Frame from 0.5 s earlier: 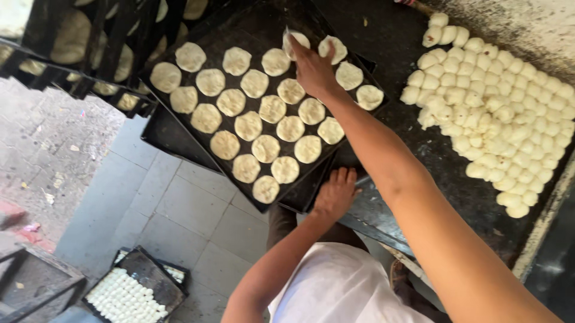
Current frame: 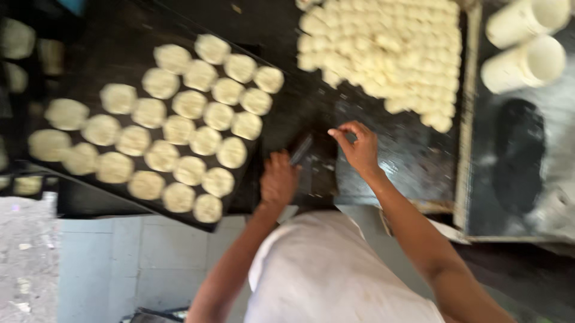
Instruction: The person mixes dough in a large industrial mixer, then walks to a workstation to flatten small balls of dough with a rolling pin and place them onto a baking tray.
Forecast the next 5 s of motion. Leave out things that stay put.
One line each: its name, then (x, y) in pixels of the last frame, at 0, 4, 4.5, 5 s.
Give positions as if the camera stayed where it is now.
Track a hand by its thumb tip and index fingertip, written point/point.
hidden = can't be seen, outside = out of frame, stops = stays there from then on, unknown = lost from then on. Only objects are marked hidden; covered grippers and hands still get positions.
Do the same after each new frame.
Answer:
right hand: (332, 127)/(339, 125) outside outside outside

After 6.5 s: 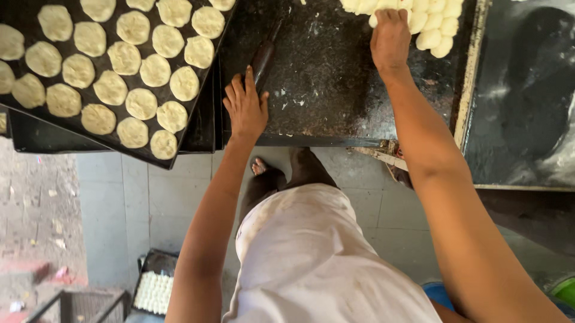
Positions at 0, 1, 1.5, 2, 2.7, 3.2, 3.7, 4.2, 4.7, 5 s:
dark wooden rolling pin: (262, 61) (258, 61) (265, 64) (293, 71) (260, 80) (263, 89) (265, 93) (262, 76) (259, 59) (255, 58)
small piece of dough: (379, 18) (298, 65) (302, 75) (303, 84) (296, 91) (49, 28) (17, 10) stops
small piece of dough: hidden hidden hidden hidden hidden hidden hidden hidden outside (321, 54)
left hand: (263, 93)/(246, 67) (260, 89)/(242, 65) (267, 90)/(246, 69) (291, 81)/(268, 58) (266, 98)/(242, 91) (268, 106)/(250, 90) (262, 110)/(257, 90) (264, 114)/(257, 101) (262, 87)/(239, 74) (261, 85)/(237, 73)
right hand: (376, 25)/(375, 9) (307, 69)/(293, 52) (292, 117)/(294, 75) (312, 30)/(311, 29) (292, 91)/(290, 87) (46, 16)/(45, 19) unknown

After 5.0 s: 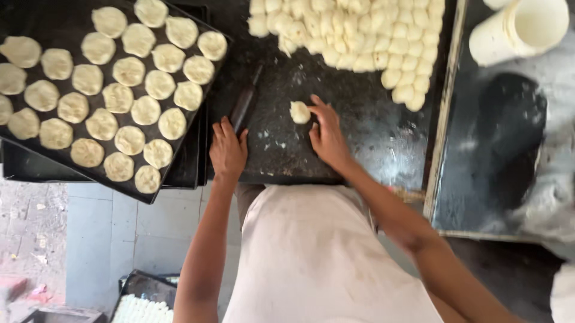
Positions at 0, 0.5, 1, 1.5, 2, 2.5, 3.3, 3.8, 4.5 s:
dark wooden rolling pin: (242, 108) (244, 109) (250, 113) (277, 127) (260, 129) hidden hidden (251, 122) (243, 115)
small piece of dough: (299, 112) (288, 118) (283, 126) (283, 126) (283, 126) (234, 121) (72, 34) stops
small piece of dough: hidden hidden hidden hidden hidden hidden hidden (386, 77) (298, 93)
left hand: (246, 132)/(223, 120) (247, 131)/(225, 117) (248, 140)/(227, 124) (273, 139)/(254, 120) (260, 146)/(241, 131) (249, 143)/(228, 131) (252, 150)/(242, 133) (245, 145)/(229, 128) (244, 140)/(225, 129)
right hand: (308, 128)/(305, 113) (296, 125)/(287, 102) (283, 144)/(276, 117) (299, 97)/(297, 90) (299, 111)/(302, 95) (227, 113)/(226, 111) (62, 51)/(51, 33) (361, 90)/(370, 78) (305, 108)/(295, 95)

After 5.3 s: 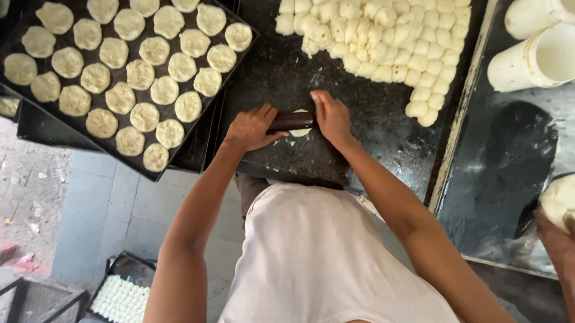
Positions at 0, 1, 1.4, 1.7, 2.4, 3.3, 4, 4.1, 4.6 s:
dark wooden rolling pin: (289, 121) (262, 112) (266, 118) (265, 115) (263, 109) (267, 107) (287, 132) (269, 110) (267, 112)
small piece of dough: (300, 123) (183, 35) outside stops
small piece of dough: hidden hidden hidden hidden (316, 100) (301, 127) (297, 116) (297, 116) (196, 84)
left hand: (285, 133)/(271, 111) (261, 135)/(245, 116) (261, 138)/(250, 118) (262, 139)/(252, 122) (261, 129)/(242, 113) (264, 123)/(248, 103) (278, 138)/(265, 116) (269, 131)/(251, 116) (265, 135)/(249, 121)
right hand: (315, 92)/(313, 88) (196, 32)/(200, 34) outside (208, 48)/(205, 37) (330, 105)/(327, 92) (286, 149)/(288, 117) (318, 102)/(321, 87) (306, 106)/(313, 94) (200, 67)/(202, 72)

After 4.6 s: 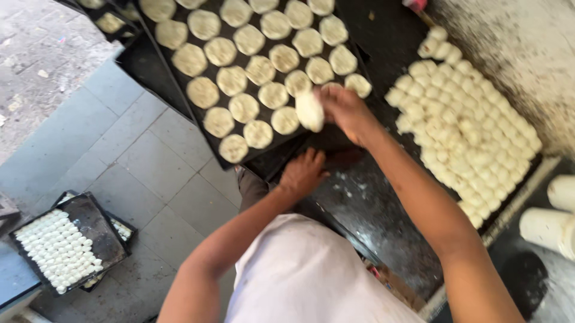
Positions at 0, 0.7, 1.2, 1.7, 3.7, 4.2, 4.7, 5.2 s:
small piece of dough: (309, 109) hidden hidden hidden hidden outside stops
small piece of dough: hidden hidden (391, 112) (364, 148) hidden outside stops
small piece of dough: hidden hidden hidden hidden hidden hidden (401, 150) (376, 170)
right hand: (320, 98)/(317, 101) (329, 89)/(327, 82) (398, 126)/(397, 118) (372, 161)/(366, 149) unknown

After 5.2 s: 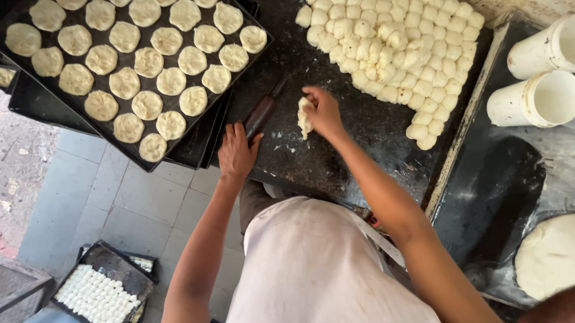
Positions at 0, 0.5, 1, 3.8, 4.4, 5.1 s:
dark wooden rolling pin: (259, 116) (257, 113) (257, 114) (266, 131) (265, 112) (261, 113)
small piece of dough: hidden hidden hidden hidden (315, 35) (299, 115)
left hand: (262, 132)/(239, 122) (262, 131)/(238, 123) (261, 132)/(237, 123) (262, 145)/(254, 125) (262, 133)/(242, 117) (261, 132)/(239, 119)
right hand: (305, 106)/(305, 91) (313, 109)/(317, 90) (307, 108)/(303, 94) unknown

